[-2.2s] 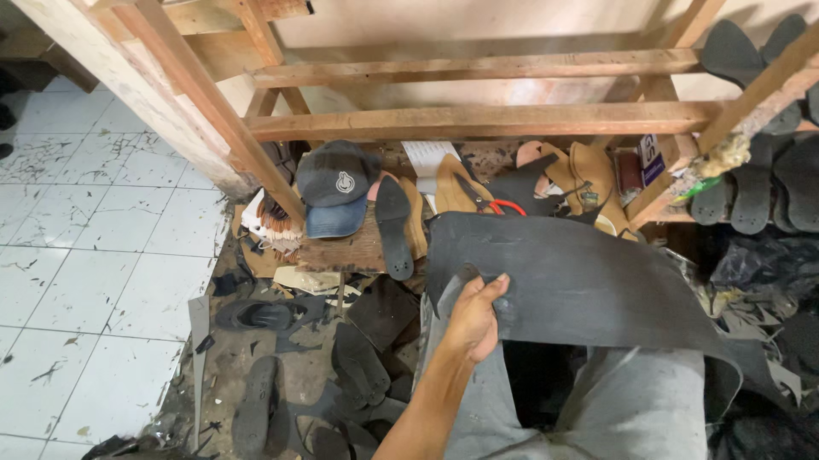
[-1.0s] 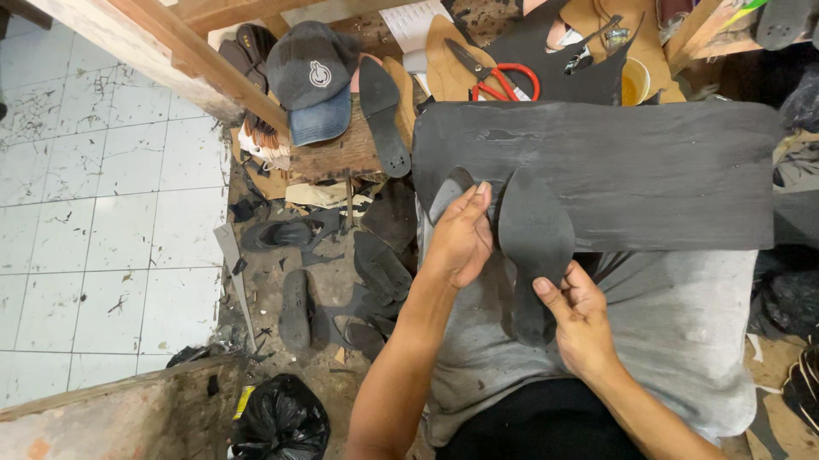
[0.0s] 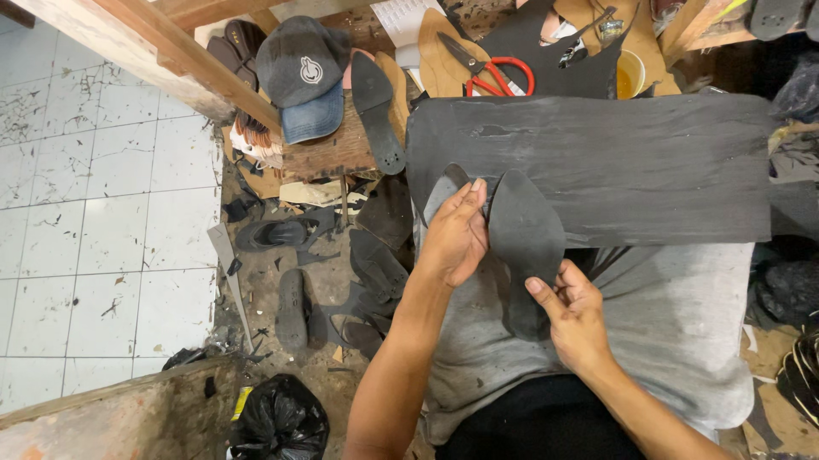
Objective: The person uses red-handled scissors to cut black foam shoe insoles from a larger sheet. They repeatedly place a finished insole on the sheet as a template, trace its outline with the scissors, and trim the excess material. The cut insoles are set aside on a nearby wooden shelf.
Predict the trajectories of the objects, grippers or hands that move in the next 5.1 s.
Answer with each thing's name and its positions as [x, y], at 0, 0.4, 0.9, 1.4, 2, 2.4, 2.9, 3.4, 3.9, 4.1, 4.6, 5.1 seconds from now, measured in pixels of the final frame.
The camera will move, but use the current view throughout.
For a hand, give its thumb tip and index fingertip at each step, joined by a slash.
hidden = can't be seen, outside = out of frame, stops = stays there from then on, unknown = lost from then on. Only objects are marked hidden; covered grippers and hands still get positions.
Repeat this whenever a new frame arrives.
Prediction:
red-handled scissors: [486, 72] [486, 72] [486, 72] [486, 72] [486, 72] [486, 72] [486, 72] [486, 72] [486, 72] [486, 72] [484, 81] [519, 43]
large black foam sheet: [590, 170] [591, 170] [589, 169] [590, 169] [591, 171] [590, 172] [591, 173] [590, 176] [576, 152] [585, 176] [562, 201] [570, 203]
black pointed shoe insole: [527, 249] [531, 244] [526, 248] [525, 248] [530, 243] [530, 245] [527, 245] [526, 247] [487, 235] [475, 255] [470, 276] [495, 263]
left hand: [474, 189]/[491, 177] [475, 186]/[495, 178] [473, 188]/[492, 179] [473, 188]/[490, 182] [476, 183]/[498, 178] [475, 185]/[497, 178] [474, 189]/[494, 181] [519, 222]/[519, 204] [484, 213]/[486, 215] [471, 221]/[474, 226] [462, 232]/[463, 228] [474, 205]/[481, 203]
right hand: [531, 282]/[532, 267] [534, 277]/[534, 262] [521, 282]/[522, 259] [520, 282]/[523, 258] [535, 278]/[537, 254] [534, 278]/[534, 257] [531, 276]/[531, 255] [549, 252]/[552, 257] [523, 293]/[518, 285] [554, 267]/[548, 262] [490, 98]/[503, 66] [525, 67]/[531, 53]

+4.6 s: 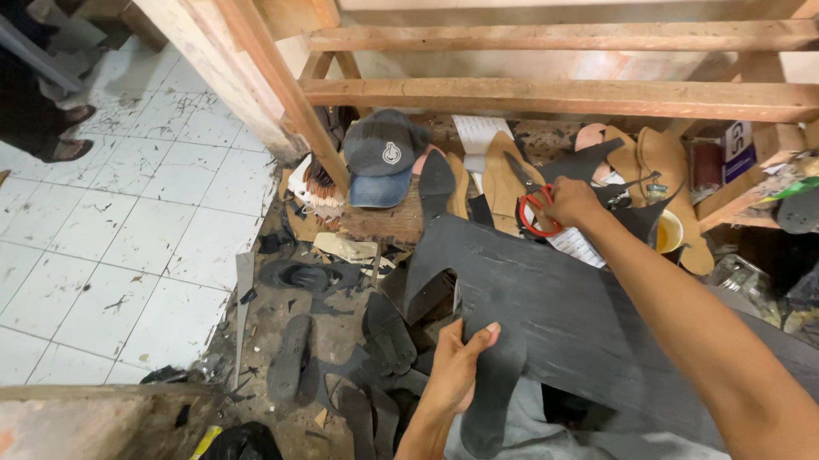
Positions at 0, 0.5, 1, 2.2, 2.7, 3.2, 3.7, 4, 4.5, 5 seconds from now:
red-handled scissors: [534, 198] [576, 180] [593, 459] [584, 369] [580, 379] [574, 379] [612, 425] [581, 359] [586, 361] [585, 326]
large black foam sheet: [595, 326] [602, 329] [630, 285] [624, 263] [620, 277] [622, 285] [636, 307] [636, 297] [631, 304] [648, 307]
black pointed shoe insole: [493, 373] [518, 367] [543, 326] [551, 308] [532, 303] [527, 307] [524, 304] [533, 315] [517, 306] [524, 307]
left hand: [495, 328]/[495, 324] [509, 305]/[515, 305] [548, 273]/[547, 257] [557, 269]/[551, 244] [540, 270]/[537, 244] [529, 272]/[532, 254] [535, 273]/[533, 251] [540, 282]/[537, 257] [524, 277]/[526, 255] [538, 291]/[540, 267]
right hand: [536, 213]/[552, 190] [577, 200]/[583, 190] outside [577, 368]/[571, 378] [574, 379]/[571, 406] [593, 382]/[558, 413] [646, 421]/[593, 456] [599, 360]/[557, 383] [628, 362]/[558, 397] [598, 328]/[559, 349]

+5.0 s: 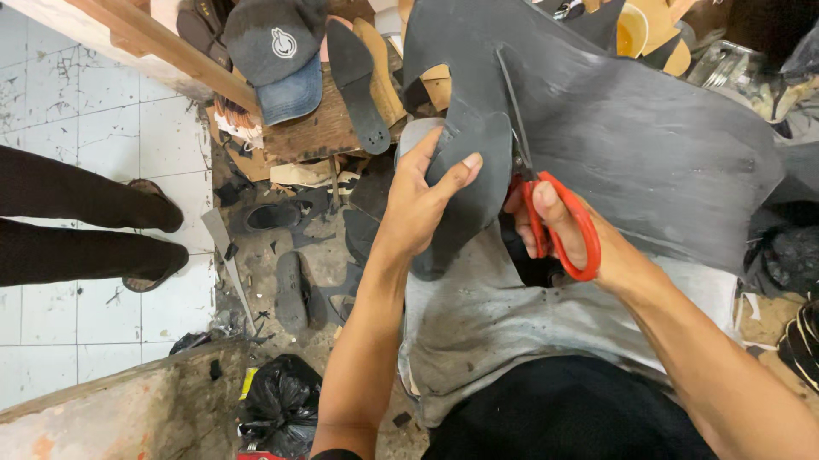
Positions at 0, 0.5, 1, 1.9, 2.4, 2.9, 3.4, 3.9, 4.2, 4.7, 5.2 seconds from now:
red-handled scissors: [537, 185] [570, 192] [564, 231] [550, 224] [549, 217] [548, 211] [540, 210] [507, 180] [509, 166] [503, 172] [572, 176]
large black foam sheet: [608, 141] [622, 141] [629, 169] [640, 170] [644, 171] [650, 169] [641, 158] [611, 126] stops
black pointed shoe insole: [467, 185] [449, 156] [430, 170] [415, 136] [422, 132] [422, 126] [373, 98] [451, 200] [456, 223] [345, 93] [347, 89]
left hand: [476, 162]/[476, 131] [462, 146]/[458, 100] [452, 189]/[460, 178] [448, 160]/[461, 145] [452, 168]/[461, 149] [441, 174]/[443, 142] [435, 164]/[439, 142] [415, 174]/[416, 152] [444, 196]/[450, 192] [331, 76]/[319, 73] [534, 159]/[521, 149]
right hand: [545, 185]/[516, 218] [573, 188]/[573, 232] [560, 236]/[571, 263] [547, 231]/[561, 255] [545, 222]/[552, 247] [544, 217]/[548, 243] [545, 195]/[538, 244] [483, 222]/[491, 209] [477, 189]/[500, 191] [484, 190]/[487, 210] [544, 192]/[547, 212]

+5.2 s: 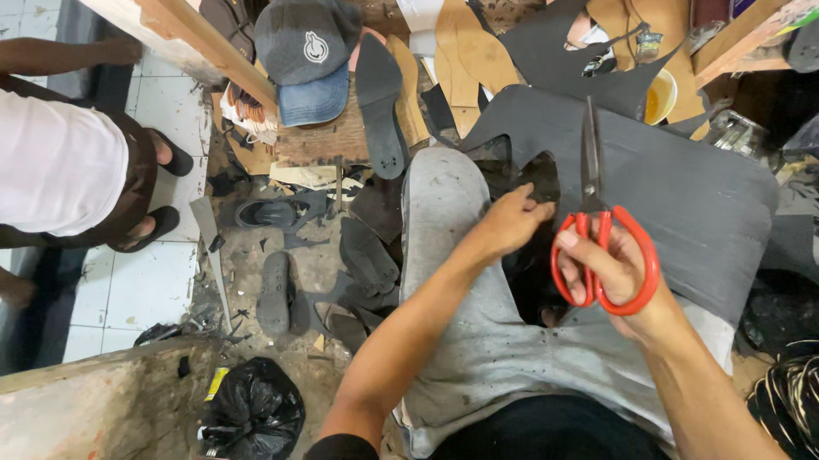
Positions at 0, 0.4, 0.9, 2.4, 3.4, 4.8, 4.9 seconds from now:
red-handled scissors: [596, 224] [655, 272] [560, 353] [553, 294] [555, 299] [590, 260] [589, 235]
large black foam sheet: [653, 185] [674, 168] [613, 147] [629, 177] [631, 176] [644, 194] [644, 196]
left hand: [549, 197]/[536, 184] [630, 198]/[622, 191] [497, 168]/[480, 138] [520, 215]/[509, 159] [514, 212]/[504, 155] [505, 170]/[503, 122] [513, 174]/[510, 126]
right hand: [567, 236]/[566, 254] [612, 278]/[606, 284] [546, 359]/[531, 361] [564, 293]/[521, 302] [572, 295]/[535, 319] [616, 231]/[549, 291] [619, 210]/[545, 262]

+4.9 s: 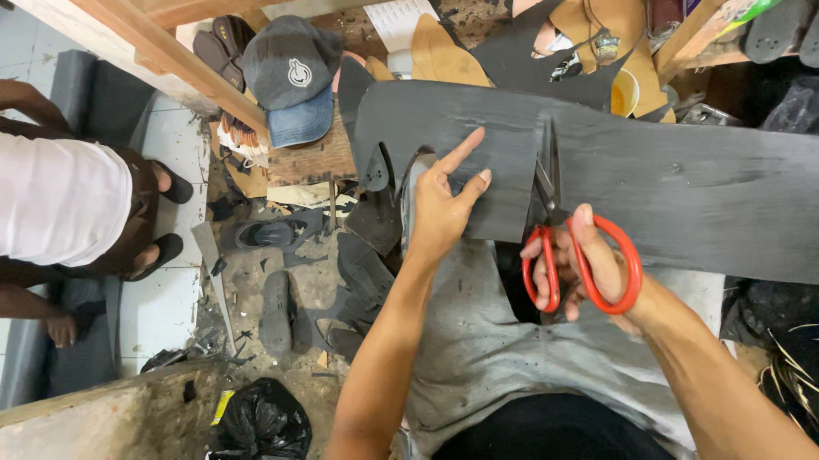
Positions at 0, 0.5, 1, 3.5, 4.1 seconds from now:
red-handled scissors: [563, 230] [539, 196] [588, 172] [505, 76] [505, 76]
large black foam sheet: [595, 185] [579, 177] [675, 204] stops
small black foam sheet piece: hidden hidden [420, 168] [498, 160] [467, 129]
left hand: [489, 177]/[481, 132] [480, 180]/[470, 136] [426, 187]/[413, 140] [431, 161]/[449, 143] [429, 143]/[452, 128]
right hand: [588, 203]/[528, 260] [561, 187]/[519, 228] [623, 143]/[602, 196] outside [524, 235]/[546, 152]

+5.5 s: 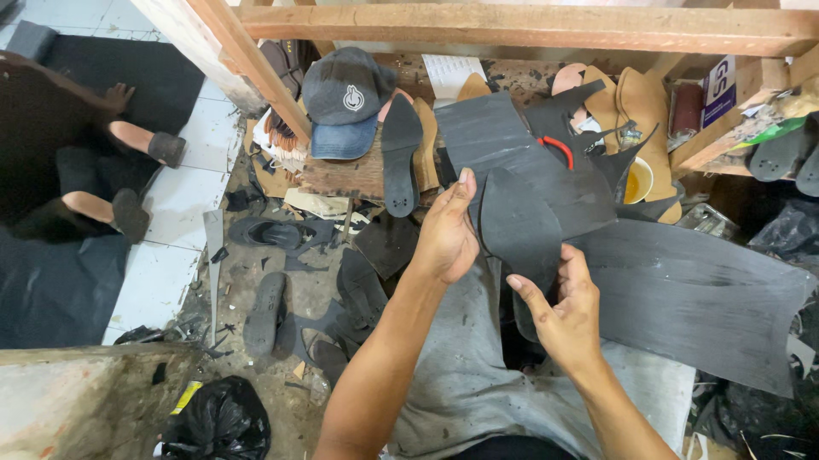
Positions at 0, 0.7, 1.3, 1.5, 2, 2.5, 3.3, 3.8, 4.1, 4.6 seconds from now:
red-handled scissors: [550, 148] [550, 148] [550, 148] [547, 151] [539, 156] [521, 146] [554, 296] [553, 288] [563, 293] [563, 266]
black pointed shoe insole: [522, 245] [524, 244] [477, 222] [503, 225] [468, 237] [438, 234] [500, 233] [502, 235] [500, 226] [508, 219]
small black foam sheet piece: [525, 172] [532, 170] [468, 154] [518, 130] [465, 161] [424, 154] [528, 137] [525, 138] [520, 128] [546, 136]
left hand: [463, 177]/[488, 178] [524, 227]/[523, 213] [472, 209]/[474, 195] [508, 219]/[514, 204] [464, 192]/[463, 181] [410, 192]/[414, 179] [475, 169]/[468, 150] [477, 170]/[470, 151] [478, 165]/[464, 133] [508, 176]/[499, 152]
right hand: [512, 277]/[540, 246] [544, 237]/[547, 242] [548, 191]/[556, 174] [529, 158]/[539, 134] [531, 121]/[527, 129] [526, 163]/[535, 160] [535, 314]/[549, 303] [530, 307]/[560, 309] [555, 302]/[557, 320] [553, 267]/[548, 295]

